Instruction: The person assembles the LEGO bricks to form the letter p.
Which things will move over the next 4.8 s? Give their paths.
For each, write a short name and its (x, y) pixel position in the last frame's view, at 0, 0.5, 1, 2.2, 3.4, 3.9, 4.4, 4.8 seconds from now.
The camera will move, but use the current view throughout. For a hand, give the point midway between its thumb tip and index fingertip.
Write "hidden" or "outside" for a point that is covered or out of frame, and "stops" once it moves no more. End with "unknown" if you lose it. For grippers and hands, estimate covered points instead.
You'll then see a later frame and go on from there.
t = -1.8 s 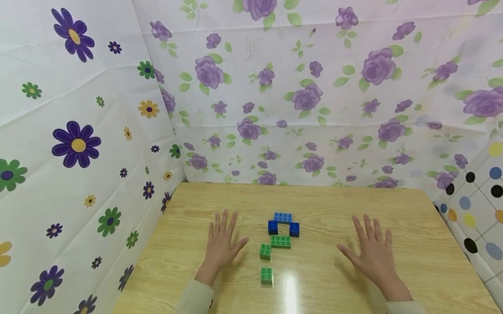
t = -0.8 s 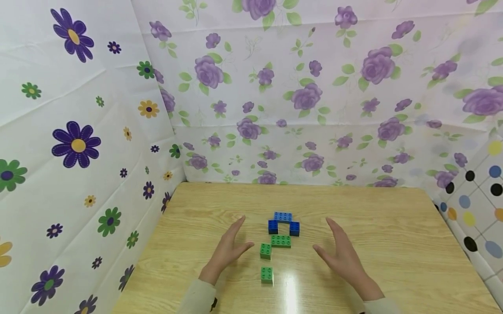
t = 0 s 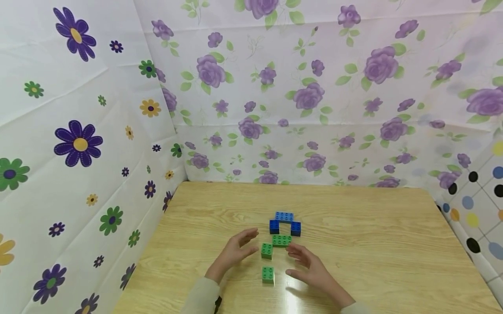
green square brick: (268, 275) (268, 275) (268, 275) (277, 265) (284, 252) stops
left hand: (255, 236) (260, 240) stops
right hand: (285, 252) (273, 263) (267, 268) (276, 260) (282, 248) stops

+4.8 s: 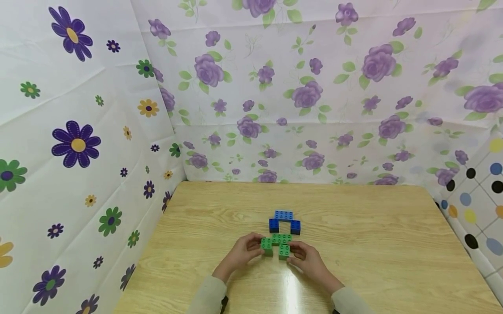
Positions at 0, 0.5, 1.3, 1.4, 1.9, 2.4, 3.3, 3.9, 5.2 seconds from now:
green square brick: (266, 244) (276, 242) (282, 245) stops
left hand: (263, 242) (270, 239) (277, 242) stops
right hand: (283, 248) (284, 249) (283, 248) (284, 248) (283, 248) (283, 248) (283, 248) (283, 249) (286, 235)

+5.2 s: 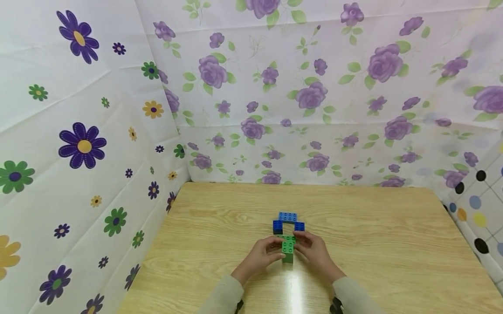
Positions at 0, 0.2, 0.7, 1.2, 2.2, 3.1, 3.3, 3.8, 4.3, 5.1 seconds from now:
long green brick: (287, 239) (287, 239) (286, 238) (287, 238) (296, 235) (302, 238) (301, 240) (293, 244) stops
right hand: (289, 237) (288, 236) (287, 236) (288, 238) (298, 234) (304, 237) (303, 239) (296, 245) (292, 245) (290, 248)

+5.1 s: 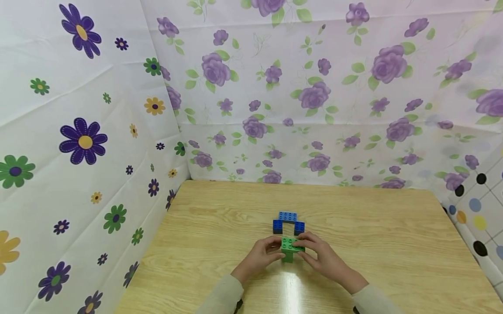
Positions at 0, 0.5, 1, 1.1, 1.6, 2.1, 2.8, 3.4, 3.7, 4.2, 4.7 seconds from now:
right hand: (291, 247) (291, 247) (291, 247) (291, 247) (291, 248) (291, 246) (294, 222) (283, 213) (279, 214) (274, 216) (273, 221)

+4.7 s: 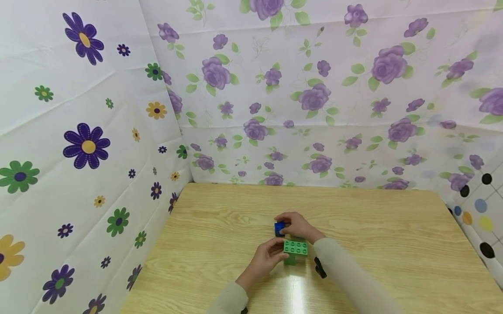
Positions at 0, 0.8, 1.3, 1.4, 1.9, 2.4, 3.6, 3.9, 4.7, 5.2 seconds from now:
dark blue square brick: (280, 229) (281, 225) (287, 222) (289, 221) (295, 220) (296, 224) (291, 241) stops
right hand: (274, 223) (276, 220) (282, 216) (284, 215) (289, 214) (290, 217) (285, 235) (285, 237) (285, 243) (285, 243)

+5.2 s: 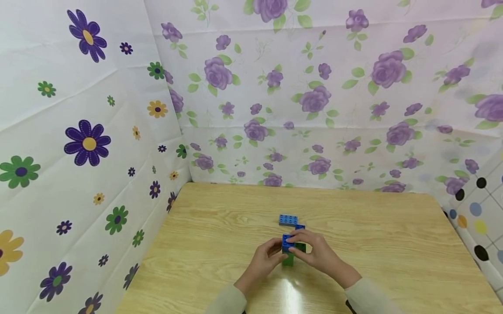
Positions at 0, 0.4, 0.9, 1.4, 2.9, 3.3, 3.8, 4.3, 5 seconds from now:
dark blue square brick: (300, 228) (300, 228) (300, 228) (300, 228) (303, 231) (304, 230) (307, 230) (308, 230) (311, 233)
right hand: (284, 244) (284, 243) (289, 235) (296, 221) (298, 226) (300, 225) (301, 225) (303, 225) (306, 228)

